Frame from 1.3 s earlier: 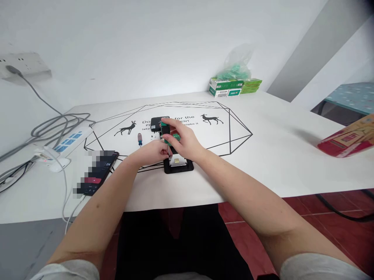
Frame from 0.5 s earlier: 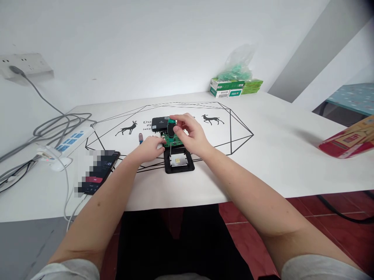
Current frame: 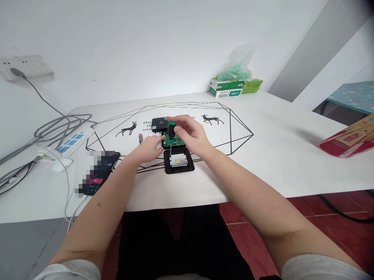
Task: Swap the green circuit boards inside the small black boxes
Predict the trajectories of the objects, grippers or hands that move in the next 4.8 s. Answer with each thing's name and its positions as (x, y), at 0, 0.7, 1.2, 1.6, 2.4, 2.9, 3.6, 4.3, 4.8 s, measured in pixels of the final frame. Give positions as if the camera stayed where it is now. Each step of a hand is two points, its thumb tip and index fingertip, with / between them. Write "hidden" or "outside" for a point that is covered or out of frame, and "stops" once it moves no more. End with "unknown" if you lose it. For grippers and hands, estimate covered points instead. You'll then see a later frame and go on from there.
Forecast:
left hand: (161, 147)/(165, 142) (161, 149)/(161, 134) (167, 154)/(164, 135) (167, 154)/(165, 138) stops
right hand: (174, 128)/(170, 122) (177, 124)/(171, 121) (173, 128)/(178, 123) (177, 125)/(170, 120) (172, 130)/(176, 124) (178, 124)/(170, 120) (173, 130)/(174, 126) (175, 126)/(167, 123) (169, 130)/(169, 121)

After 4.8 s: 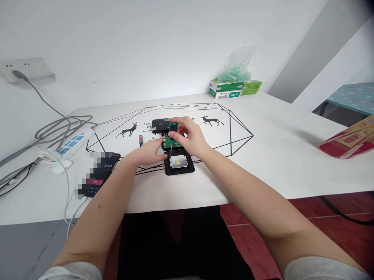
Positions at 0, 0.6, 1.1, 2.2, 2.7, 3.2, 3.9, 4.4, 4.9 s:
green and black screwdriver: (172, 134) (172, 132) (172, 132) (181, 124) (181, 124) (183, 124) (181, 125) (172, 138) (170, 141)
left hand: (166, 154)/(165, 139) (142, 134)/(148, 129) (144, 136)/(150, 131) (162, 138)/(161, 138) (165, 140)/(161, 140) (166, 140)/(160, 142) (168, 149)/(163, 148) (171, 167)/(171, 167) (172, 169)/(173, 169)
right hand: (169, 132)/(169, 122) (172, 134)/(173, 128) (172, 134)/(173, 128) (188, 121)/(190, 114) (188, 121)/(190, 114) (189, 121)/(190, 114) (185, 122)/(187, 111) (171, 137)/(165, 123) (170, 142)/(161, 129)

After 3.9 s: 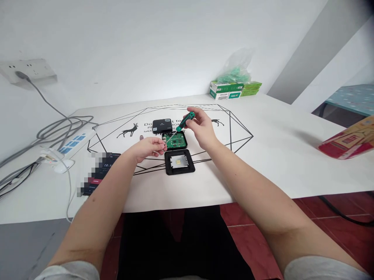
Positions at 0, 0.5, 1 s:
green and black screwdriver: (182, 125) (172, 138) (171, 141)
left hand: (168, 149)/(164, 148) (171, 167)/(171, 167) (173, 168)/(174, 169)
right hand: (185, 122)/(187, 111) (171, 137)/(166, 123) (171, 142)/(161, 129)

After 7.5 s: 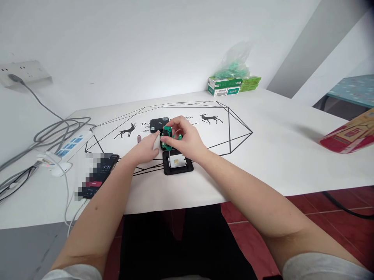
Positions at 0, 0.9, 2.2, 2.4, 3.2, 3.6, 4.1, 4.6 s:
green and black screwdriver: (167, 138) (171, 132) (183, 122) (183, 122) (180, 121) (180, 120) (182, 130) (180, 134)
left hand: (159, 149)/(162, 136) (144, 136)/(148, 130) (165, 143)/(165, 141) (165, 144)/(165, 140) (167, 149)/(169, 142) (172, 149)/(172, 140) (168, 149)/(168, 148) (166, 148)/(167, 148)
right hand: (161, 139)/(167, 128) (169, 135)/(174, 131) (189, 113)/(193, 112) (188, 112)/(194, 111) (184, 114)/(184, 106) (183, 116)/(182, 100) (176, 129)/(174, 117) (177, 134)/(172, 124)

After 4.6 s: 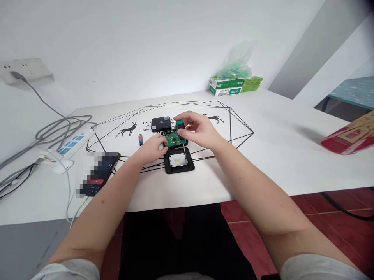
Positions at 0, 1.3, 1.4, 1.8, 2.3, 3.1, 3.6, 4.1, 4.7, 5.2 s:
right hand: (178, 133)/(173, 123) (174, 136)/(178, 126) (176, 133)/(179, 126) (175, 135)/(178, 127) (184, 124)/(176, 126) (176, 128)/(182, 125) (181, 124)/(186, 124) (178, 124)/(183, 123) (181, 122)/(184, 123) (177, 127)/(180, 127)

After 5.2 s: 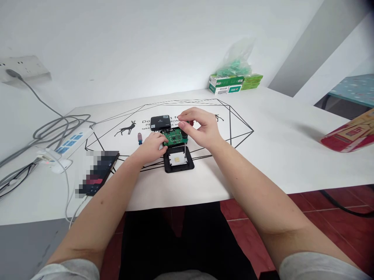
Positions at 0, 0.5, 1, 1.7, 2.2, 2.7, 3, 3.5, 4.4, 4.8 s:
green and black screwdriver: (184, 133) (183, 133) (183, 132) (182, 132) (186, 134) (184, 132) (191, 122) (198, 132) hidden hidden
black box lid with metal plate: (179, 159) (179, 159) (179, 159) (179, 159) (179, 159) (179, 159) (179, 159) (179, 159) (159, 127) (169, 132)
open black box with green circuit board: (175, 138) (175, 138) (175, 138) (175, 138) (175, 138) (175, 138) (175, 138) (175, 138) (175, 148) (176, 149)
left hand: (166, 147)/(169, 145) (166, 147)/(169, 145) (166, 147)/(168, 145) (166, 147)/(169, 145) (166, 147)/(169, 145) (166, 146)/(166, 147) (172, 150)/(172, 146) (180, 165)/(175, 160) (161, 129)/(159, 126) (174, 140)/(171, 129)
right hand: (177, 125)/(179, 126) (177, 126)/(178, 122) (180, 122)/(184, 122) (182, 123)/(177, 125) (186, 131)/(182, 125) (178, 136)/(178, 123) (187, 115)/(185, 106) (197, 137)/(196, 133) (181, 149)/(183, 148) (174, 151)/(164, 126)

